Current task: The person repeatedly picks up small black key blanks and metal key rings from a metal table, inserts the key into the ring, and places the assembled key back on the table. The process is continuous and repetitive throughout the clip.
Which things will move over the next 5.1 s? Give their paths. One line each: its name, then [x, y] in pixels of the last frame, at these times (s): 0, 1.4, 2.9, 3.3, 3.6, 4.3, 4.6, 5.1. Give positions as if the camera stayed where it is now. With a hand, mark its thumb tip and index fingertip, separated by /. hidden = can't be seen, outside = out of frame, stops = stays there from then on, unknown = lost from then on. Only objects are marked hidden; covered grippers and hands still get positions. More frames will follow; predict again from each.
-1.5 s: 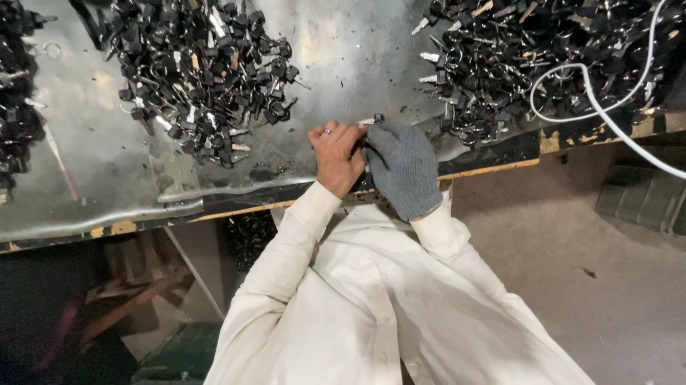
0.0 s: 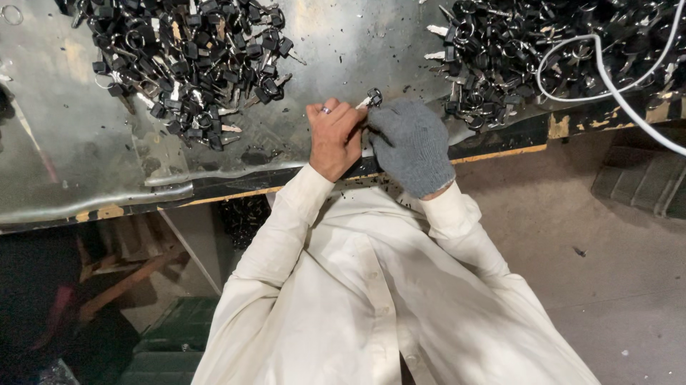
small knife with wrapped handle: hidden [473, 132] [383, 147] [373, 135] [434, 125] [390, 128] [382, 135] [388, 133]
left hand: [358, 129]/[366, 116] [363, 115]/[366, 86] [351, 126]/[339, 96] [356, 132]/[348, 101] [374, 114]/[398, 86] [365, 120]/[359, 106] [351, 132]/[358, 121] [354, 123]/[355, 116]
right hand: [376, 133]/[375, 120] [399, 128]/[425, 90] [378, 139]/[378, 119] [379, 144]/[378, 128] [445, 104]/[444, 82] [393, 136]/[404, 105] [377, 141]/[382, 121] [374, 135]/[379, 112]

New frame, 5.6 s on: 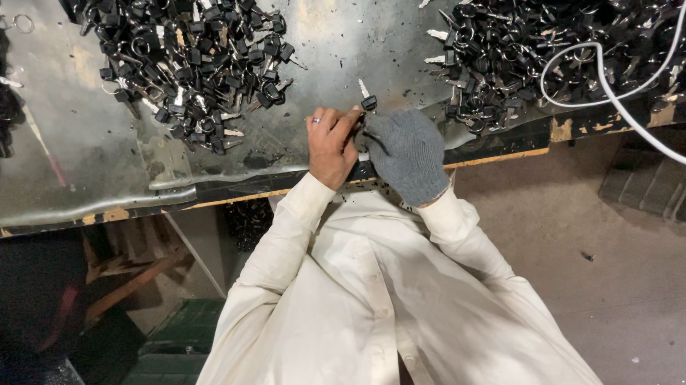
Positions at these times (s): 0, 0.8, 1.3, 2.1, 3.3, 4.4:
small knife with wrapped handle: [374, 139] [393, 158] [369, 147] [401, 152] [376, 141] [416, 145]
pair of black-headed keys on a ring: [367, 107] [360, 111] [347, 113] [388, 168] [356, 113] hidden
left hand: [346, 129]/[358, 108] [346, 130]/[349, 115] [342, 127]/[324, 100] [387, 174]/[393, 156] [353, 134]/[355, 135] [352, 106]/[345, 98]
right hand: [371, 137]/[370, 118] [369, 144]/[370, 132] [366, 147]/[366, 127] [374, 168]/[382, 116] [371, 144]/[368, 128] [395, 157]/[412, 125]

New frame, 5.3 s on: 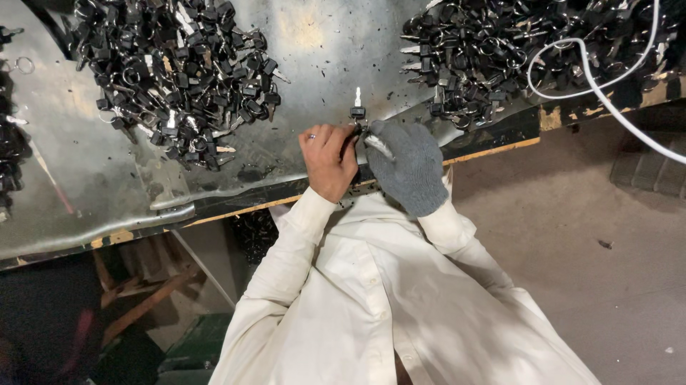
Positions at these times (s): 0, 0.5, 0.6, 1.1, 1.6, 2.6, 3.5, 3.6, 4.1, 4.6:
small knife with wrapped handle: [378, 147] [366, 144] [376, 141] [376, 142] [363, 148] [353, 155] [342, 164] [344, 162] [352, 154] [360, 146]
pair of black-headed keys on a ring: [358, 117] [356, 118] [355, 116] [352, 117] [361, 116] [348, 123] [336, 128] [336, 124] [342, 124] [332, 120]
left hand: [350, 140]/[351, 130] [346, 143]/[350, 136] [346, 138]/[347, 133] [346, 135]/[342, 122] [341, 139]/[350, 121] [335, 159]/[343, 134] [331, 151]/[317, 128] [332, 154]/[320, 129] [326, 138]/[338, 117] [331, 140]/[330, 129]
right hand: [372, 146]/[378, 124] [362, 146]/[362, 131] [358, 147]/[363, 136] [360, 147]/[359, 128] [359, 148]/[357, 135] [352, 155]/[354, 144] [348, 162]/[344, 142] [346, 156]/[343, 138] [353, 154]/[349, 144] [354, 147]/[355, 132]

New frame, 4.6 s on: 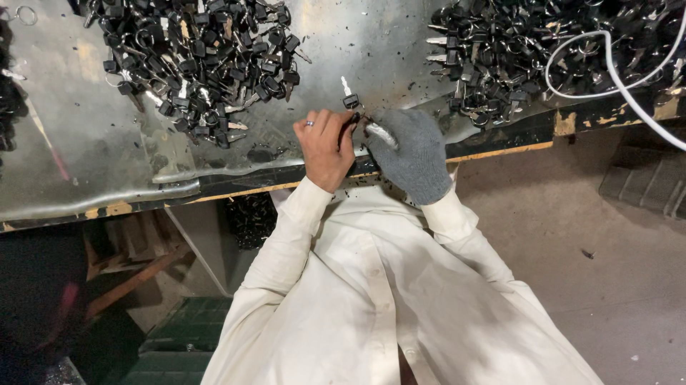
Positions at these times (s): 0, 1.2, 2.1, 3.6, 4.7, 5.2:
small knife with wrapped handle: [381, 134] [373, 145] [358, 147] [410, 143] [379, 136] [380, 140]
pair of black-headed keys on a ring: [352, 106] [348, 109] [343, 120] hidden hidden hidden
left hand: [349, 127]/[349, 115] [339, 125]/[325, 95] [339, 137]/[323, 114] [387, 165]/[396, 145] [351, 126]/[349, 118] [352, 125]/[354, 120]
right hand: [374, 134]/[378, 119] [366, 139]/[365, 120] [358, 150]/[356, 127] [387, 141]/[400, 119] [369, 137]/[369, 113] [369, 137]/[371, 118]

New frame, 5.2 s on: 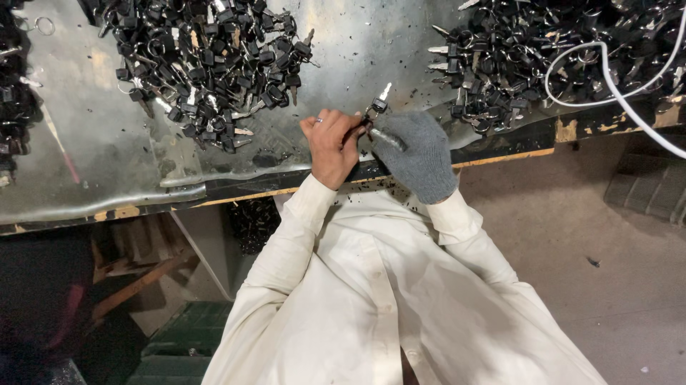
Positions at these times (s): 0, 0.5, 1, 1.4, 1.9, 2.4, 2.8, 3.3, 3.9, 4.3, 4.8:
small knife with wrapped handle: [386, 139] [376, 138] [376, 131] [380, 148] [370, 139] [362, 151] [353, 155] [383, 137] [380, 146] [367, 136] [383, 139]
pair of black-headed keys on a ring: [375, 109] [373, 108] [368, 110] [366, 110] [362, 118] [352, 125] [352, 116] [354, 104] [354, 118] [358, 102] [339, 103]
left hand: [358, 125]/[359, 120] [346, 128]/[358, 110] [346, 136]/[358, 116] [351, 128]/[335, 99] [345, 132]/[345, 120] [353, 157]/[341, 128] [348, 138]/[365, 115] [348, 123]/[349, 116] [349, 135]/[347, 128] [349, 136]/[354, 124] outside
right hand: [375, 136]/[377, 117] [372, 135]/[372, 121] [367, 139]/[370, 129] [376, 141]/[375, 122] [363, 147]/[362, 129] [362, 165]/[357, 149] [370, 168]/[365, 155] [377, 134]/[382, 114] [365, 139]/[368, 120] [373, 143]/[369, 128] [365, 146]/[371, 120]

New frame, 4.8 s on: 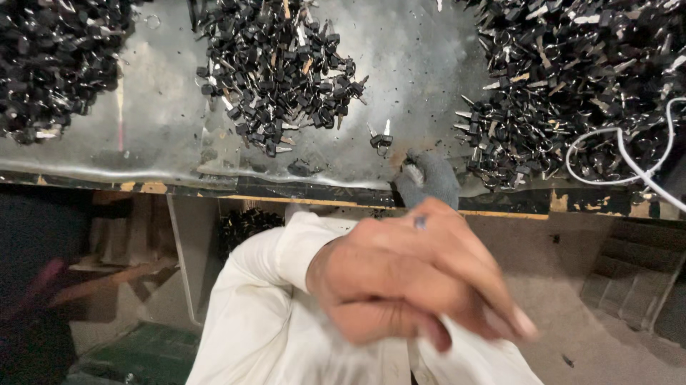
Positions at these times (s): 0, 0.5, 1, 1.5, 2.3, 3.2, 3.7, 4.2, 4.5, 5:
small knife with wrapped handle: [414, 173] [412, 175] [407, 177] [409, 175] [411, 173] [407, 171] [409, 171] [415, 188] [435, 190] [413, 175]
pair of black-headed keys on a ring: [381, 141] [381, 141] [381, 141] [381, 141] [381, 141] [381, 141] [381, 141] [381, 157] [386, 155] [395, 150]
left hand: [436, 316]/[452, 304] outside [555, 324]/[504, 314] [511, 374]/[534, 383] outside [487, 356]/[522, 348] [361, 139]/[373, 110] [374, 179]/[390, 161] [407, 200]/[422, 184] [383, 167]/[389, 159]
right hand: [397, 176]/[407, 156] [398, 178]/[410, 156] [395, 175]/[408, 154] [395, 177]/[409, 156] [402, 171]/[412, 152] [394, 171]/[404, 151] [396, 176]/[413, 152] [403, 194]/[418, 165] [408, 199]/[414, 171] [412, 177]/[419, 161]

